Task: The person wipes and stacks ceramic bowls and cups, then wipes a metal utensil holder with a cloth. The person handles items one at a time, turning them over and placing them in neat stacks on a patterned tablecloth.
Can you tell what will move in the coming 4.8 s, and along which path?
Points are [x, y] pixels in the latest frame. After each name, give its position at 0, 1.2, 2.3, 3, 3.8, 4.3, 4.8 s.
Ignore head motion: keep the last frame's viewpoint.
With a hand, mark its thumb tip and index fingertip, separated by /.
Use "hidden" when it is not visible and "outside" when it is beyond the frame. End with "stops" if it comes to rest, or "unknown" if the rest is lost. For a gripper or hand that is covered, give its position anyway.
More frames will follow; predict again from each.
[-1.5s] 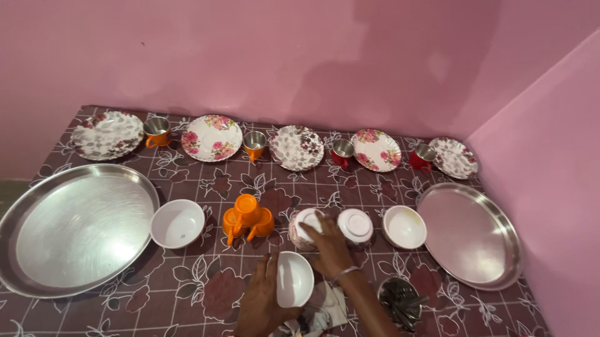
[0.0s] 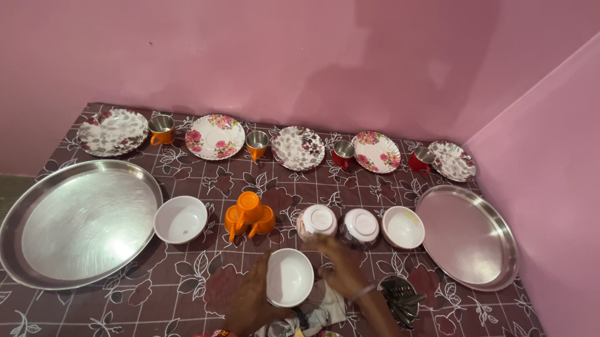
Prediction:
gray leaf-patterned bowl: [289, 277] [307, 261] [340, 215] [346, 216] [351, 212] stops
gray leaf-patterned bowl: hidden [288, 277] [288, 277] [288, 277] [324, 254] [346, 212] [343, 214]
left hand: [291, 315]/[268, 248] [283, 248]/[293, 273] [298, 308]/[280, 249] [294, 311]/[275, 248] [326, 278]/[307, 240] [302, 273]/[299, 262] [297, 277]/[298, 266]
right hand: [318, 273]/[303, 248] [290, 292]/[320, 232] [335, 233]/[351, 194] [337, 228]/[368, 188] [336, 248]/[335, 232] [337, 230]/[351, 186] [334, 234]/[347, 190]

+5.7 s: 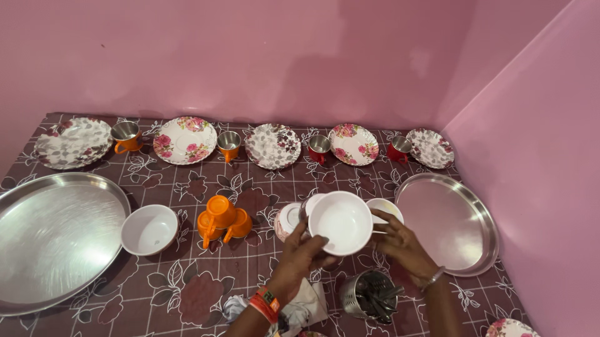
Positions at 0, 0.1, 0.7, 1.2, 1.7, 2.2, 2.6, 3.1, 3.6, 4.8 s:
gray leaf-patterned bowl: [313, 206] [313, 206] [313, 206] [313, 206] [313, 206] [313, 206] [313, 206] [338, 214] [312, 215] [294, 226]
gray leaf-patterned bowl: [340, 223] [339, 214] [279, 193] [268, 190] [295, 187] [285, 192] [261, 200] [264, 223] [262, 231] [249, 236]
pink floral bowl: [385, 213] [381, 217] [382, 194] [327, 208] [330, 224] [326, 223] [300, 236] [290, 278] [290, 278] [309, 212]
left hand: [324, 237]/[310, 218] [322, 232]/[304, 209] [269, 210]/[261, 198] [267, 207]/[265, 206] [291, 205]/[289, 201] [280, 209]/[279, 207] [261, 219]/[262, 217] [257, 239]/[257, 233] [256, 250]/[256, 245] [246, 255]/[249, 254]
right hand: [376, 246]/[375, 213] [384, 243]/[384, 223] [393, 213]/[387, 215] [354, 207]/[342, 221] [332, 225]/[349, 229] [342, 211]/[338, 226] [321, 222]/[315, 232] [330, 223]/[354, 192] [306, 239]/[321, 193] [303, 235]/[319, 185]

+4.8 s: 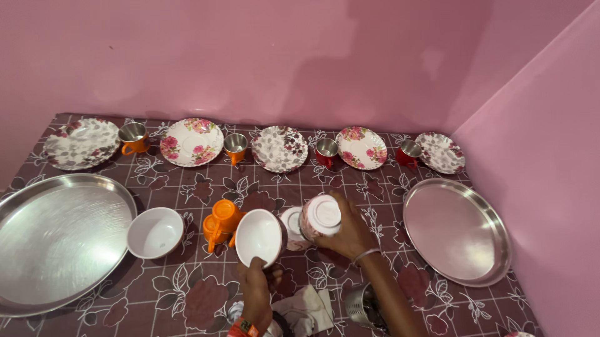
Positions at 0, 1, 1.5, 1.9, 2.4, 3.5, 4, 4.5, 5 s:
gray leaf-patterned bowl: hidden [346, 230] [342, 231] [333, 230] hidden [342, 228] stops
gray leaf-patterned bowl: [260, 239] [251, 264] [250, 265] [248, 263] [250, 262] [315, 246] [390, 215] [387, 215] [394, 221]
pink floral bowl: [322, 217] [319, 219] [319, 219] [319, 219] [310, 217] [322, 213] stops
left hand: [258, 258]/[259, 257] [251, 285]/[259, 287] [251, 288]/[257, 287] [248, 286]/[253, 286] [250, 285]/[247, 284] [299, 266]/[286, 242] [322, 252]/[311, 222] [300, 263]/[293, 239] [293, 278]/[287, 257]
right hand: [315, 240]/[332, 190] [343, 249]/[347, 207] [342, 248]/[344, 211] [334, 246]/[333, 208] [311, 251]/[316, 187] [335, 256]/[339, 227] [400, 231]/[405, 222] [396, 230]/[403, 226] [375, 260]/[375, 248]

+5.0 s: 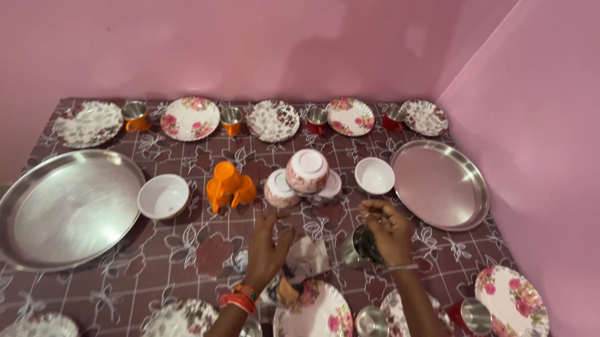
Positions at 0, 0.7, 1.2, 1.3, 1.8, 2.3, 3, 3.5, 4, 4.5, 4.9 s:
white and gray cloth: [292, 264] [284, 271] [260, 263] [256, 266] [173, 249] [189, 265] [265, 230] [246, 239] [181, 255] [168, 261] [168, 261]
perforated steel utensil holder: [360, 246] [360, 246] [360, 246] [360, 246] [377, 252] [375, 249] [373, 245] [374, 248] [297, 241] [260, 251] [253, 253]
bunch of steel cutlery: [367, 243] [367, 243] [367, 243] [367, 243] [385, 248] [383, 246] [381, 241] [383, 244] [295, 240] [258, 246] [250, 252]
left hand: [292, 232]/[286, 216] [280, 277]/[274, 242] [243, 250]/[239, 228] [244, 255]/[240, 233] [179, 224]/[168, 214] [211, 277]/[208, 249] [267, 255]/[265, 236] [242, 250]/[252, 233] [185, 270]/[185, 252] [250, 286]/[247, 231] [227, 252]/[227, 227]
right hand: [365, 215]/[364, 204] [294, 264]/[289, 255] [360, 256]/[380, 232] [371, 265]/[406, 237] [372, 255]/[405, 238] [368, 260]/[408, 236] [364, 256]/[396, 237] [364, 259]/[395, 239] [290, 264]/[310, 220] [254, 279]/[277, 227] [293, 261]/[283, 224]

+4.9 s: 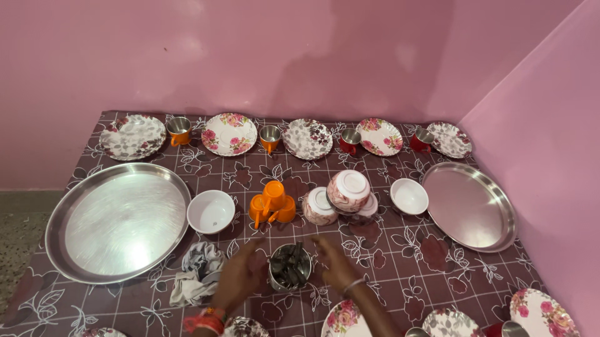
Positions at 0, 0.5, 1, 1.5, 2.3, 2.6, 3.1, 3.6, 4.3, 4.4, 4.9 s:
left hand: [262, 264]/[261, 240] [269, 220]/[261, 185] [276, 210]/[274, 181] [279, 209]/[274, 182] [276, 208]/[271, 182] [278, 207]/[269, 183] [277, 209]/[269, 183] [279, 206]/[271, 184] [277, 212]/[257, 180] [273, 217]/[253, 190] [268, 251]/[261, 236]
right hand: [323, 275]/[312, 237] [289, 218]/[291, 194] [290, 217]/[285, 196] [288, 218]/[286, 194] [295, 218]/[291, 196] [297, 221]/[296, 197] [289, 215]/[286, 195] [290, 213]/[283, 193] [310, 226]/[307, 207] [313, 232]/[311, 216] [317, 257]/[316, 238]

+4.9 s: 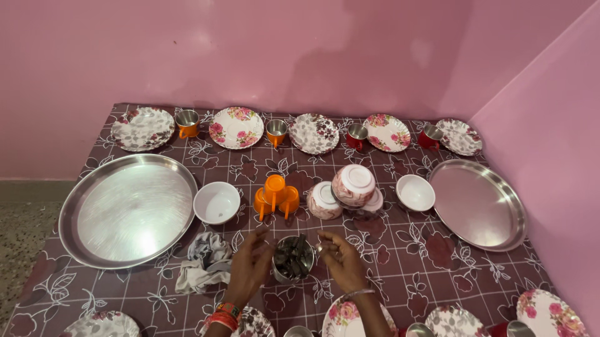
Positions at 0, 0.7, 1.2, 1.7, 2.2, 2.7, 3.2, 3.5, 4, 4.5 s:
white and gray cloth: [204, 262] [204, 262] [204, 262] [204, 262] [204, 262] [204, 262] [204, 262] [204, 262] [214, 262] [233, 259]
perforated steel utensil holder: [293, 258] [298, 260] [288, 263] [306, 283] [323, 276] [334, 267] [319, 273] [313, 258] [335, 254] [336, 251]
bunch of steel cutlery: [293, 256] [299, 260] [276, 261] [270, 286] [275, 283] [288, 289] [274, 304] stops
left hand: [272, 244]/[265, 229] [306, 292]/[287, 230] [297, 281]/[276, 234] [276, 264]/[275, 257] [265, 264]/[271, 267] [292, 274]/[288, 253] [328, 305]/[310, 243] [319, 287]/[305, 233] [251, 282]/[237, 246] [226, 244]/[228, 241]
right hand: [320, 252]/[320, 233] [305, 291]/[316, 248] [304, 299]/[313, 258] [321, 276]/[322, 265] [331, 270]/[348, 251] [355, 249]/[341, 255] [343, 262]/[326, 259] [337, 254]/[331, 252] [356, 252]/[351, 255] [365, 247]/[373, 242]

